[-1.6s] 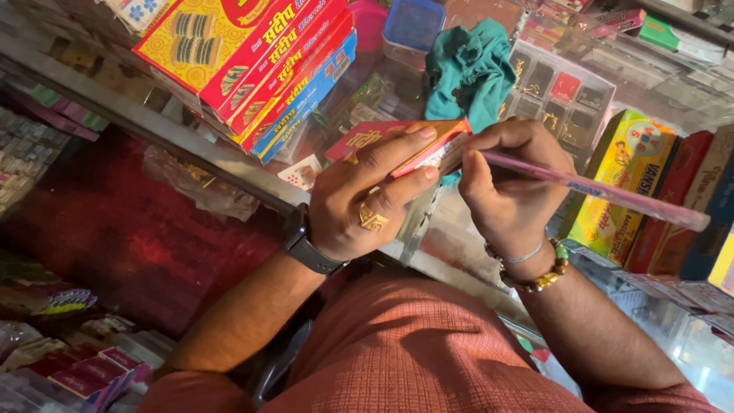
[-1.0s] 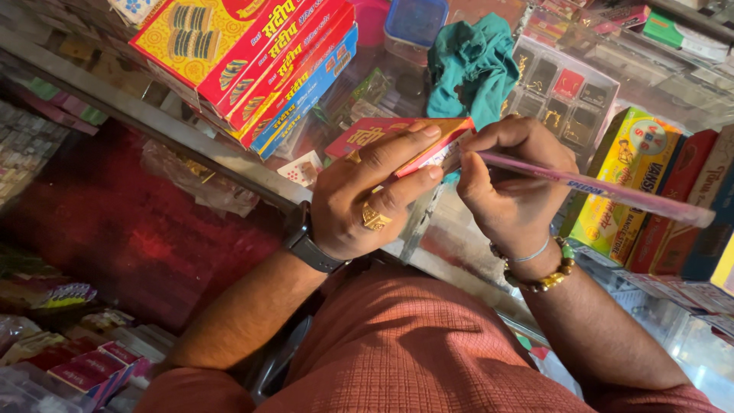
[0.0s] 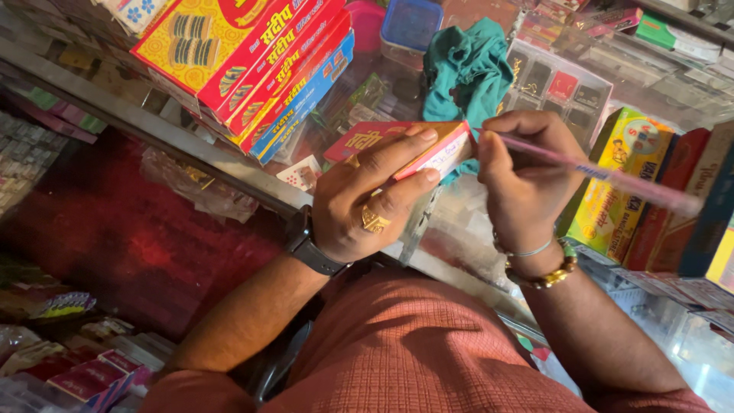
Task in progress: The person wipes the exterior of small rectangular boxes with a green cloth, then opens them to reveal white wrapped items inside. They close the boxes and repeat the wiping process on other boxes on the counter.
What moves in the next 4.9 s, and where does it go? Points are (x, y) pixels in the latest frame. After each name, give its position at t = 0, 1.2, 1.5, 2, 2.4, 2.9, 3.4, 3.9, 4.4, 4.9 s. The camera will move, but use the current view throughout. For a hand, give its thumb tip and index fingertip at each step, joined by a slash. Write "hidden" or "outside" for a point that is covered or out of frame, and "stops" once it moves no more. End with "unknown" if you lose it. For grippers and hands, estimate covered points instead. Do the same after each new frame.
pink pen: (587, 169) (726, 269) (514, 169) (403, 102) (381, 105) stops
green cloth: (467, 76) (467, 76) (467, 76) (467, 76) (455, 105) (385, 241) (367, 259) (420, 239) (460, 219) (461, 206)
red and yellow bangle box: (399, 146) (622, 151) (631, 178) stops
red and yellow bangle box: (213, 26) (213, 26) (213, 26) (213, 26) (230, 13) (439, 211) (444, 224) (403, 231) (416, 226) (416, 240)
left hand: (421, 176)/(434, 168) (592, 165)/(585, 129) (497, 172)/(509, 147) (256, 81)/(143, 29) (267, 103)/(184, 67) (373, 248)/(358, 228) (381, 262)/(338, 194) (383, 253)/(354, 192) (389, 252)/(378, 212) (407, 240)/(410, 211)
right hand: (483, 132)/(493, 132) (634, 253)/(600, 234) (484, 210)/(488, 235) (406, 128)/(441, 133) (451, 78)/(470, 58) (403, 251)/(382, 206) (394, 258)/(381, 222) (432, 226)/(432, 199) (476, 192)/(472, 157) (474, 201)/(479, 167)

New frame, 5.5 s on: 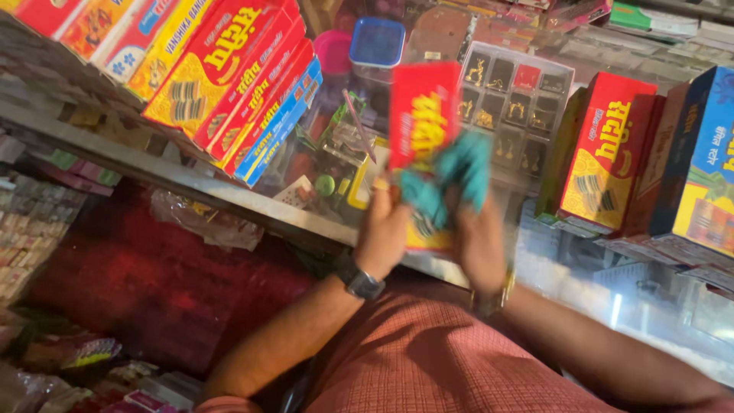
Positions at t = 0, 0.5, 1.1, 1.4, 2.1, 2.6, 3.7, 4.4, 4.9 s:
green cloth: (450, 178) (443, 219) (475, 187) (502, 108) (439, 191) (456, 202) (481, 76) (537, 92) (525, 111)
red and yellow bangle box: (423, 149) (411, 131) (443, 150) (442, 172) (402, 162) (415, 181) (453, 196) (459, 190) (462, 185)
left hand: (423, 190)/(421, 166) (408, 172)/(380, 132) (418, 192)/(442, 186) (428, 218)/(442, 213) (404, 210)/(417, 180) (399, 191)/(410, 167) (449, 213)/(428, 153) (447, 201)/(425, 142) (444, 183)/(428, 151)
right hand: (460, 200)/(464, 159) (450, 214)/(455, 176) (451, 226)/(459, 164) (465, 144)/(474, 107) (422, 234)/(422, 177) (446, 221)/(443, 202) (471, 108)/(475, 74) (505, 118)/(508, 92) (515, 125)/(488, 113)

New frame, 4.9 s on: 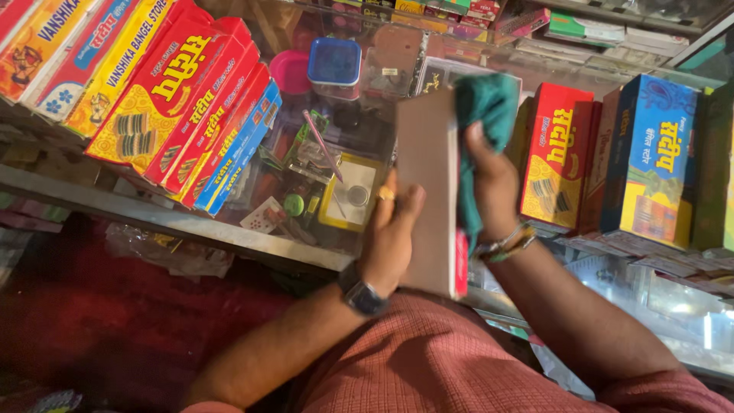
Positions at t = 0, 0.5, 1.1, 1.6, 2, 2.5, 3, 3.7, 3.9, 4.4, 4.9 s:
green cloth: (482, 120) (447, 123) (452, 169) (456, 211) (377, 127) (405, 96) (412, 108) (406, 169) (359, 251) (374, 197) (415, 171)
red and yellow bangle box: (430, 193) (417, 205) (390, 178) (371, 162) (396, 205) (406, 210) (406, 230) (399, 225) (378, 159) (358, 129) (387, 174)
left hand: (413, 191)/(396, 160) (408, 192)/(434, 191) (353, 142)/(399, 147) (328, 129)/(383, 134) (363, 152)/(397, 156) (391, 191)/(418, 205) (391, 224)/(423, 214) (378, 168)/(404, 187) (356, 164)/(388, 181) (344, 162)/(381, 161) (410, 195)/(403, 165)
right hand: (475, 132)/(450, 121) (436, 144)/(442, 118) (447, 168)/(449, 154) (462, 221)/(459, 180) (377, 133)/(383, 98) (418, 107)/(406, 82) (432, 79)/(408, 105) (403, 141)/(414, 129) (381, 266)/(360, 234) (381, 213)/(390, 164) (414, 178)/(430, 135)

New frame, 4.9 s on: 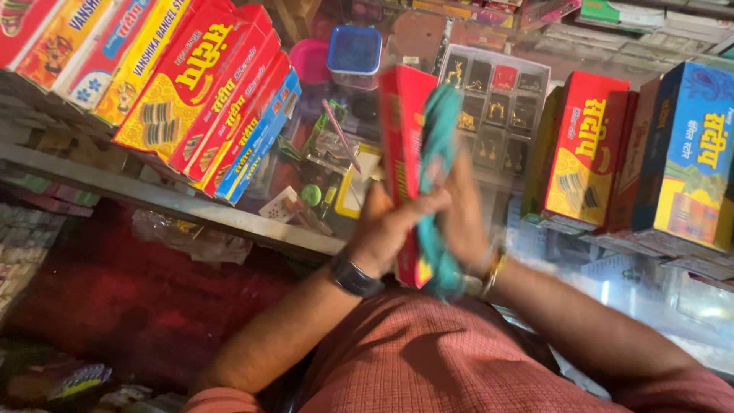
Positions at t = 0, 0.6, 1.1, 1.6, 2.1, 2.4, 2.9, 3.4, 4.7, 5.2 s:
green cloth: (438, 166) (454, 141) (406, 133) (382, 102) stops
red and yellow bangle box: (408, 170) (431, 250) (312, 140) (405, 173) (428, 169) (431, 169) (426, 195) (423, 195) (417, 195) (416, 190)
left hand: (432, 191)/(424, 160) (412, 197)/(409, 158) (291, 136)/(264, 105) (407, 165)/(364, 119) (399, 160)/(417, 163) (396, 166)/(414, 168) (408, 201)/(418, 185) (423, 220)/(416, 186) (423, 221)/(421, 197) (392, 197)/(405, 181)
right hand: (436, 173)/(451, 130) (491, 102)/(470, 85) (465, 122)/(450, 108) (447, 147)/(391, 148) (479, 153)/(428, 151) (468, 165)/(444, 148) (453, 180)/(457, 146) (449, 148)/(462, 130) (436, 184)/(434, 167) (458, 189)/(445, 183)

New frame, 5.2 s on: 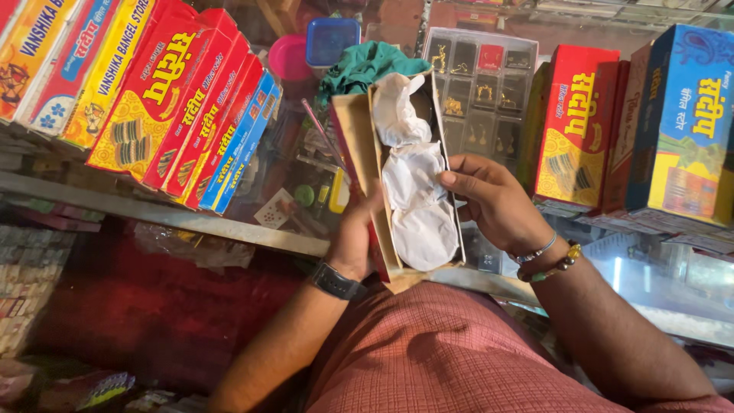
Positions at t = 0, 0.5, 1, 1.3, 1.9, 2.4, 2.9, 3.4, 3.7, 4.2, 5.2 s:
pink pen: (321, 133) (321, 133) (321, 133) (321, 133) (321, 133) (321, 133) (321, 133) (380, 171) (460, 223) (461, 220) (467, 210)
red and yellow bangle box: (404, 179) (411, 158) (444, 136) (444, 134) (446, 139) (436, 151) (357, 228) (302, 214) (302, 203) (309, 198) (314, 196)
left hand: (379, 188)/(392, 170) (412, 176)/(398, 126) (464, 168)/(472, 121) (467, 171)/(473, 114) (460, 227)/(470, 148) (438, 214)/(449, 185) (393, 284)/(392, 277) (323, 222)/(295, 232) (334, 218)/(323, 217) (353, 219)/(345, 216) (355, 220)/(348, 219)
right hand: (447, 176)/(434, 170) (425, 175)/(434, 135) (493, 99)/(450, 101) (500, 93)/(438, 101) (489, 122)/(449, 111) (465, 149)/(450, 122) (404, 182)/(393, 178) (342, 143)/(343, 141) (406, 189)/(417, 170) (387, 191)/(405, 186) (387, 186)/(408, 185)

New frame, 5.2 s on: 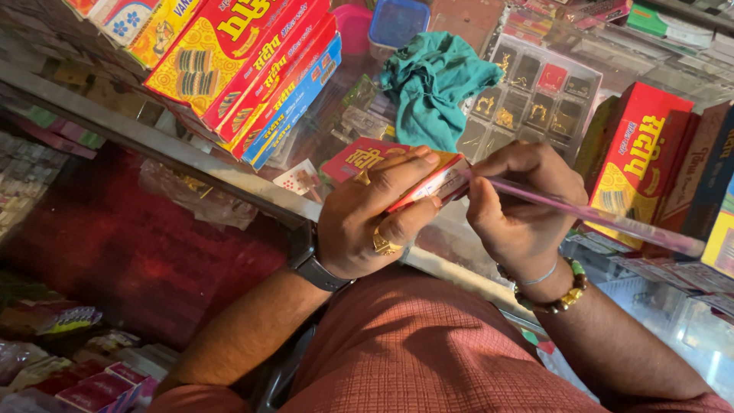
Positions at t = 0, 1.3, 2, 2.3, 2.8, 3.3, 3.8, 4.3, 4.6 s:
pink pen: (585, 213) (590, 213) (599, 215) (597, 209) (594, 185) (584, 228) (731, 347) (669, 270) (598, 247)
red and yellow bangle box: (399, 170) (404, 170) (405, 169) (406, 169) (407, 169) (485, 140) (616, 133) (659, 150) (669, 135)
left hand: (432, 203)/(435, 200) (426, 200)/(433, 202) (427, 201)/(433, 202) (426, 201)/(433, 203) (424, 198)/(435, 200) (473, 275)/(496, 261) (594, 139)/(579, 96) (608, 158)/(594, 105) (558, 174)/(552, 134)
right hand: (472, 176)/(490, 179) (478, 173)/(498, 175) (479, 176)/(499, 180) (485, 169)/(504, 175) (499, 153)/(508, 156) (516, 206)/(528, 164) (659, 281)/(721, 273) (632, 222)/(654, 188) (586, 220)/(605, 182)

